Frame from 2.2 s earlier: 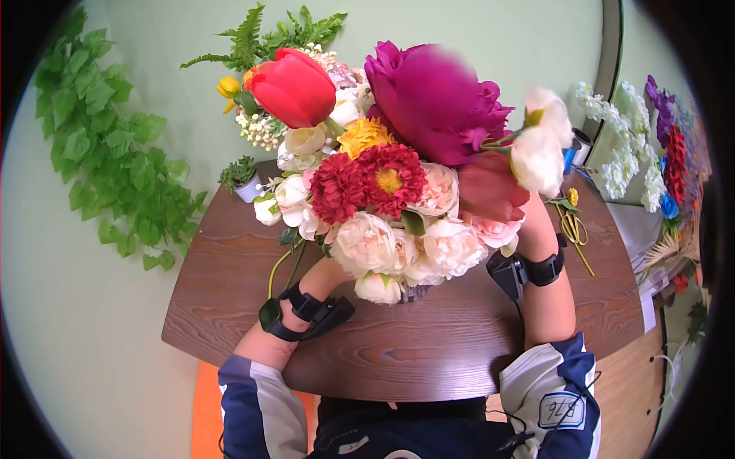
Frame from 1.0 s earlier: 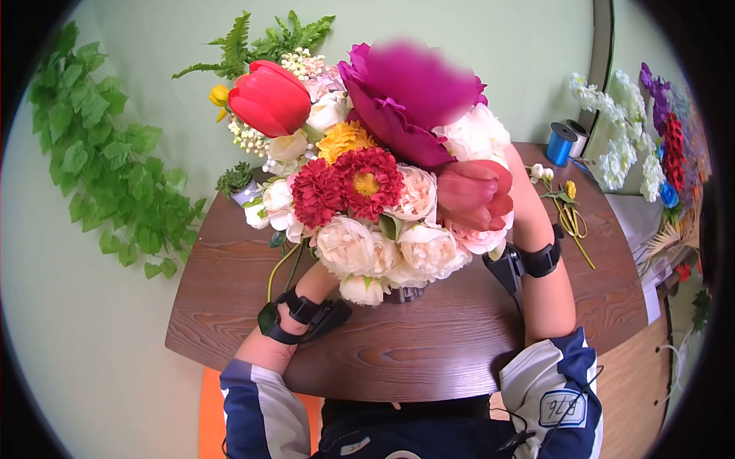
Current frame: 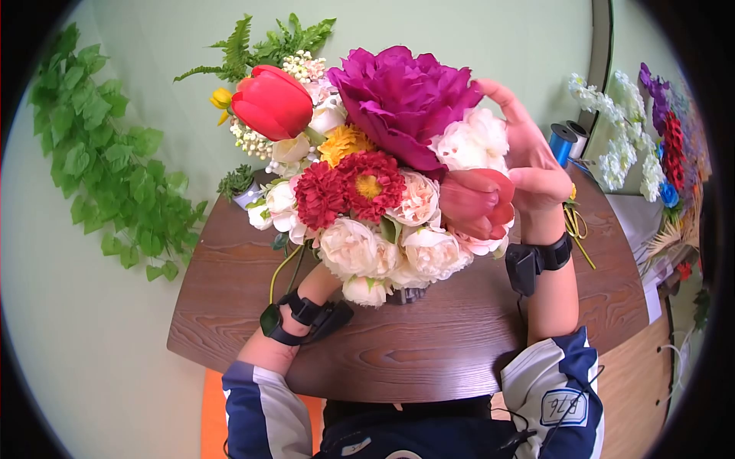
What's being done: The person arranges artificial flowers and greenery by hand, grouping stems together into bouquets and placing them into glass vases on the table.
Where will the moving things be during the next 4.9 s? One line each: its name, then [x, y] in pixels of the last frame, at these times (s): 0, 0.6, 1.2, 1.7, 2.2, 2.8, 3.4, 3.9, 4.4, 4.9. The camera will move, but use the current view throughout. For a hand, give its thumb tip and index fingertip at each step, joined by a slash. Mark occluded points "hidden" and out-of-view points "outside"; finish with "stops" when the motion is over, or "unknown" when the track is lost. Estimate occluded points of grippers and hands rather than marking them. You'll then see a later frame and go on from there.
dark glass vase with bouquet: [390, 218] [387, 219] [384, 216] [389, 214] [371, 198] [352, 183] [345, 178] [343, 183] [339, 183] [349, 177]
white peony stem: [471, 142] [471, 156] [469, 152] [465, 150] [424, 137] [390, 111] [384, 108] [383, 113] [377, 103] [391, 101]
left hand: [334, 234]/[354, 227] [337, 231]/[357, 223] [344, 221]/[365, 213] [343, 223]/[365, 214] [379, 249]/[377, 215] [369, 236]/[358, 203] [363, 240]/[346, 203] [360, 247]/[350, 216] [355, 245]/[347, 220] [361, 245]/[355, 218]
right hand: [513, 181]/[466, 85] [515, 176]/[450, 92] [527, 168]/[475, 71] [567, 123]/[546, 131] [572, 131]/[553, 145] [630, 117]/[607, 125] [701, 225]/[688, 212] unknown

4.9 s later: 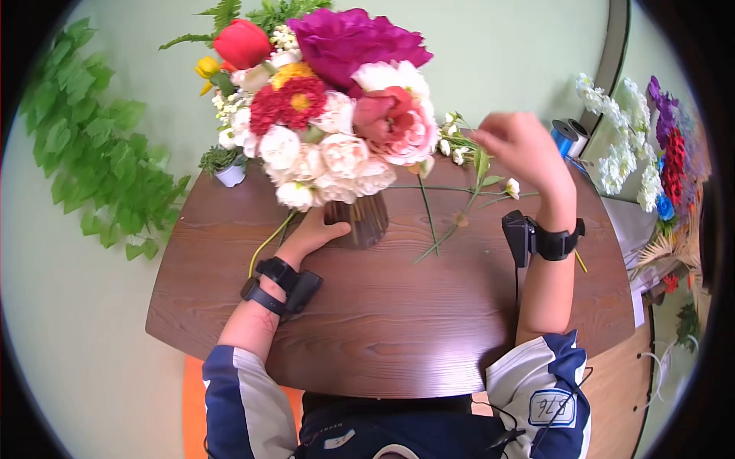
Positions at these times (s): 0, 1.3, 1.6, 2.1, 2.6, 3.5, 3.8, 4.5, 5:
dark glass vase with bouquet: [339, 155] [443, 176] [444, 177] [389, 156] [354, 141] [329, 153] [339, 157] [345, 158] [346, 159]
white peony stem: [390, 78] hidden hidden [470, 73] [413, 65] [368, 75] [386, 77] [409, 82] [416, 81]
red rosebud stem: [425, 201] [357, 164] [359, 152] [402, 164] [448, 179] [450, 158] [450, 134] hidden hidden
left hand: [348, 229]/[343, 199] [422, 260]/[393, 207] [419, 262]/[394, 210] [390, 238]/[368, 185] [363, 228]/[348, 188] [335, 233]/[330, 193] [337, 236]/[332, 195] [346, 246]/[346, 201] [349, 244]/[345, 198]
right hand: [478, 133]/[489, 139] [443, 208]/[439, 202] [443, 195]/[439, 192] [448, 171]/[445, 168] [447, 168]/[446, 173] [448, 160]/[448, 168] [462, 167]/[462, 160] [408, 143]/[412, 136] [407, 151]/[412, 136]

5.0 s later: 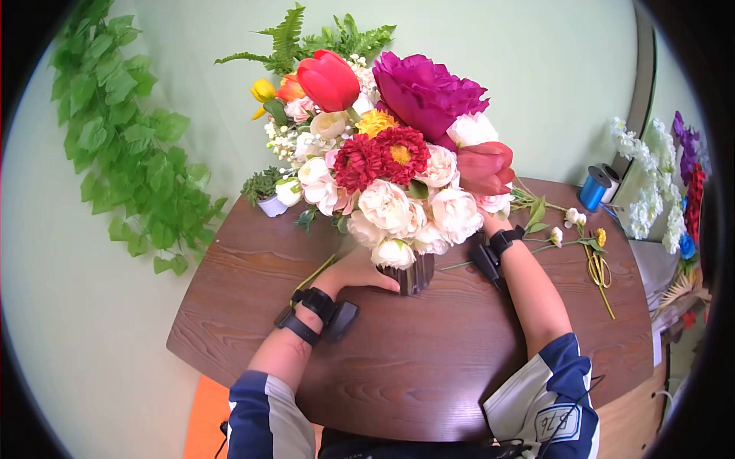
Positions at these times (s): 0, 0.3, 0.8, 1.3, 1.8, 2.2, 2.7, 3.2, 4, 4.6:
dark glass vase with bouquet: [400, 204] [405, 200] [418, 203] [424, 209] [438, 217] stops
white peony stem: [472, 130] [478, 129] [492, 129] [497, 131] [522, 143] [526, 146] stops
green leafy sprig: hidden hidden [505, 252] [521, 229] [536, 224] [545, 233] [541, 239] [521, 236] [539, 219] [531, 226]
left hand: [397, 290]/[395, 242] [400, 289]/[400, 244] [403, 296]/[404, 234] [410, 301]/[409, 240] [421, 312]/[418, 259] [423, 313]/[422, 260] [423, 312]/[424, 259] [424, 311]/[422, 259] [424, 311]/[429, 256] [426, 311]/[427, 258]
right hand: [454, 198]/[459, 182] [508, 159]/[513, 152] [509, 269]/[512, 246] [531, 241]/[539, 215] [544, 235]/[551, 203] [554, 242]/[557, 223] [545, 246]/[550, 225] [538, 245]/[534, 224] [552, 224]/[559, 202] [544, 235]/[549, 210]

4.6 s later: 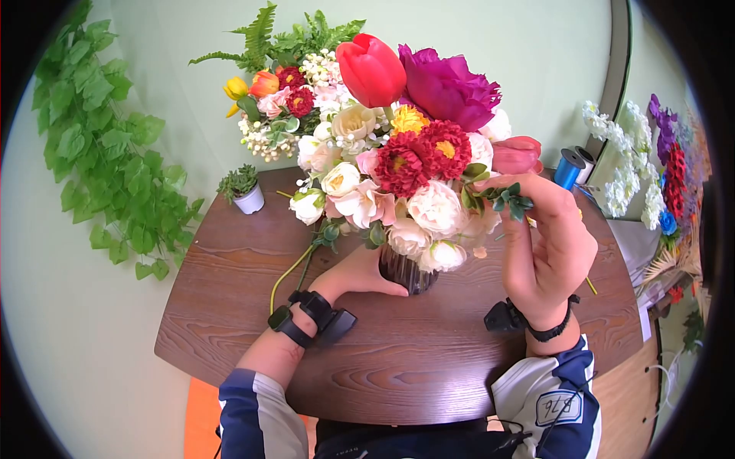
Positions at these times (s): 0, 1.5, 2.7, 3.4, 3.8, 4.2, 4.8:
green leafy sprig: [496, 196] [454, 204] [435, 196] [446, 230] [495, 198] [462, 204] [470, 199]
right hand: [510, 206]/[511, 178] [474, 210]/[477, 194] [461, 227]/[460, 186] [468, 227]/[461, 207] [517, 215]/[505, 191] [491, 216]/[470, 193] [496, 202]/[480, 186]

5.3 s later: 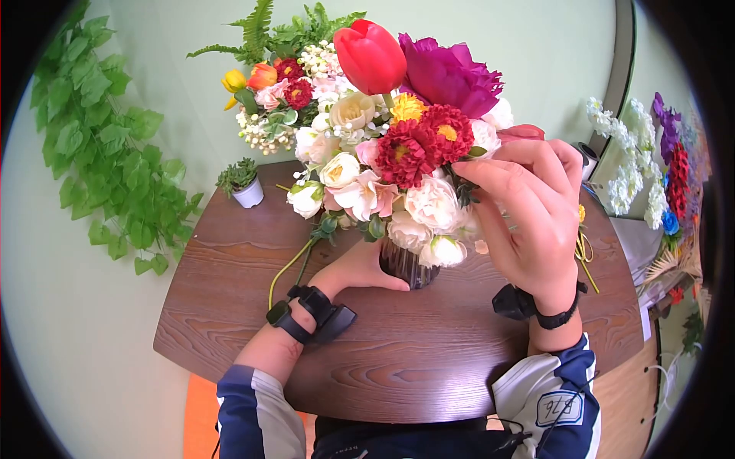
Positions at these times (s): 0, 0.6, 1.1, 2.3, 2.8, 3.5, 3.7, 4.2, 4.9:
dark glass vase with bouquet: [411, 195] [413, 195] [415, 192] [430, 158] [473, 142] [487, 128] stops
white peony stem: [500, 114] [500, 115] [499, 114] [482, 92] [522, 86] [529, 80] stops
red rosebud stem: hidden hidden hidden hidden [454, 144] [454, 144] [454, 144] [454, 144] [615, 99]
green leafy sprig: [464, 188] [465, 178] [459, 173] [413, 114] [462, 87] [478, 80] stops
bunch of small white roses: hidden hidden hidden [503, 176] [503, 176] [503, 176] [503, 176] [513, 175] [606, 127]
left hand: [405, 289]/[402, 236] [405, 289]/[405, 230] [404, 285]/[398, 229] [392, 252]/[391, 226] [393, 254]/[394, 237] stops
right hand: [495, 195]/[475, 170] [527, 188]/[523, 173] [600, 163]/[609, 141] [423, 184]/[429, 145] [467, 151]/[481, 126] [500, 153]/[508, 141] [504, 181]/[518, 162] [510, 186]/[527, 173] [595, 145]/[604, 157]

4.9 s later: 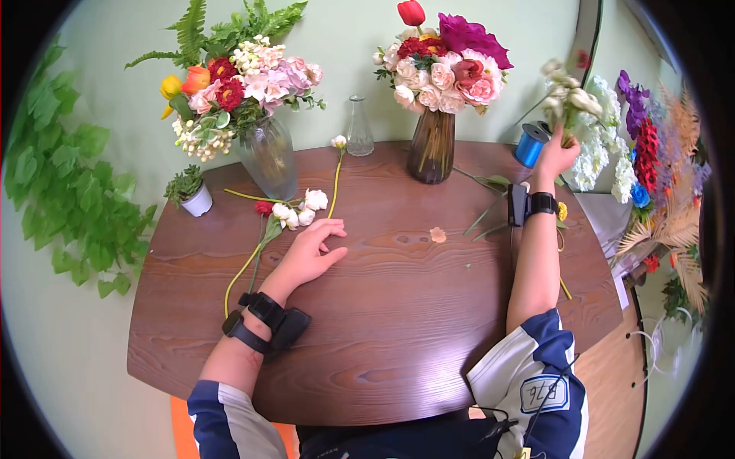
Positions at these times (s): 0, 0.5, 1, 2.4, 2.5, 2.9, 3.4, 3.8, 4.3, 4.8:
bunch of small white roses: [567, 103] [556, 59] [350, 233] [376, 275] stops
small yellow flower stem: [560, 215] [560, 215] [560, 215] [560, 215] [560, 215] [553, 220] [449, 190] [441, 199] stops
short white bud sprig: [511, 183] [511, 183] [511, 183] [511, 183] [511, 183] [511, 183] [511, 183] [526, 185] stops
right hand: [556, 122]/[565, 134] [537, 74]/[539, 69] [391, 214]/[379, 195] [449, 190]/[444, 172] [470, 184]/[459, 163] [503, 229]/[500, 225] [445, 207]/[431, 198] [516, 196]/[516, 188] [519, 199]/[522, 185] [524, 196]/[529, 188]

